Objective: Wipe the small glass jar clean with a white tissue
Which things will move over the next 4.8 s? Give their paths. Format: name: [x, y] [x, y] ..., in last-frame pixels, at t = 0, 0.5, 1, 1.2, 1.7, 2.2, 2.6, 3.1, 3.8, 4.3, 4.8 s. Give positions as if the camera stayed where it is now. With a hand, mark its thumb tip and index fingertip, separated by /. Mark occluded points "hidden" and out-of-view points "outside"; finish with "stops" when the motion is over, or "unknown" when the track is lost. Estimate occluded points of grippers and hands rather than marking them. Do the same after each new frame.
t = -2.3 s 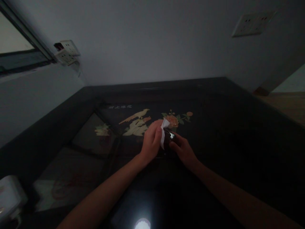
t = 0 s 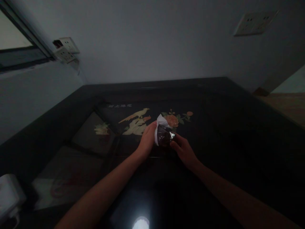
white tissue: [159, 125] [162, 127] [164, 131] [158, 127] [160, 126] [162, 132] [159, 124] [167, 133] [154, 125] [157, 128] [156, 124]
left hand: [158, 122]/[164, 125] [159, 123]/[167, 128] [161, 126]/[170, 127] [158, 123]/[164, 125] [157, 123]/[166, 125] [159, 125]/[167, 124] [159, 124]/[164, 125] [164, 129]/[173, 128] [154, 123]/[161, 123] stops
right hand: [168, 141]/[163, 134] [169, 142]/[162, 133] [168, 141]/[163, 134] [168, 141]/[162, 134] [171, 143]/[162, 136] [168, 142]/[163, 134] [170, 143]/[163, 134] [167, 141]/[163, 134] [167, 141]/[170, 132] [166, 140]/[163, 136] [170, 138]/[168, 130]

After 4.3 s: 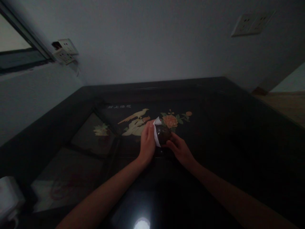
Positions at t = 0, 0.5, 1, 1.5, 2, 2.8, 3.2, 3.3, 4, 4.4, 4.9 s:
small glass jar: [163, 135] [163, 135] [162, 136] [164, 135] [170, 137] [164, 137] [170, 140] [169, 139] [165, 137] [170, 140] [166, 138]
white tissue: [156, 128] [155, 124] [152, 126] [153, 124] [164, 134] [156, 126] [165, 136] [163, 134] [157, 125] [164, 136] [158, 126]
left hand: [152, 124]/[159, 122] [153, 123]/[160, 123] [151, 122]/[157, 120] [153, 121]/[159, 120] [161, 129]/[169, 124] [154, 123]/[162, 123] [163, 135]/[172, 130] [159, 130]/[168, 127] [156, 123]/[162, 124] [163, 134]/[170, 129] [157, 122]/[163, 126]
right hand: [165, 141]/[162, 137] [169, 139]/[166, 131] [164, 141]/[161, 132] [165, 144]/[163, 134] [167, 143]/[164, 134] [163, 146]/[165, 132] [164, 145]/[166, 135] [164, 145]/[166, 135] [163, 147]/[167, 135] stops

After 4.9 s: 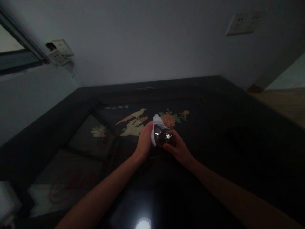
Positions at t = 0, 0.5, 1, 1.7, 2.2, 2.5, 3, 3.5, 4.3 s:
small glass jar: [163, 137] [171, 141] [160, 136] [172, 142] [161, 137] [164, 138] [166, 138] [161, 137] [162, 136]
white tissue: [155, 125] [169, 135] [155, 124] [170, 136] [155, 124] [157, 126] [158, 131] [156, 129] [155, 126]
left hand: [154, 122]/[160, 125] [165, 136]/[173, 132] [156, 122]/[161, 125] [166, 136]/[175, 132] [154, 122]/[160, 126] [155, 124]/[163, 127] [155, 128]/[164, 127] unknown

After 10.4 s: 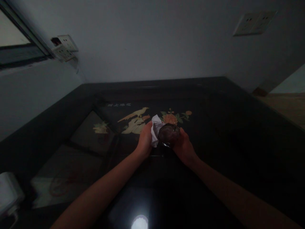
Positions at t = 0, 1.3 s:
small glass jar: [167, 134] [182, 133]
white tissue: [155, 130] [173, 138]
left hand: [154, 122]/[159, 123] [162, 145]/[179, 131]
right hand: [180, 126]/[168, 127] [186, 124]/[174, 126]

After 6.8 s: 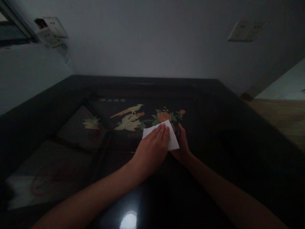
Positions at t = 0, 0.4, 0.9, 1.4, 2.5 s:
small glass jar: hidden [172, 129] [178, 134] hidden [176, 130]
white tissue: [167, 135] [169, 142] [168, 133] [171, 139] [168, 137]
left hand: [164, 142]/[168, 128] [168, 150]/[171, 136] [162, 143]/[171, 126] [167, 147]/[177, 132] [165, 145]/[170, 130]

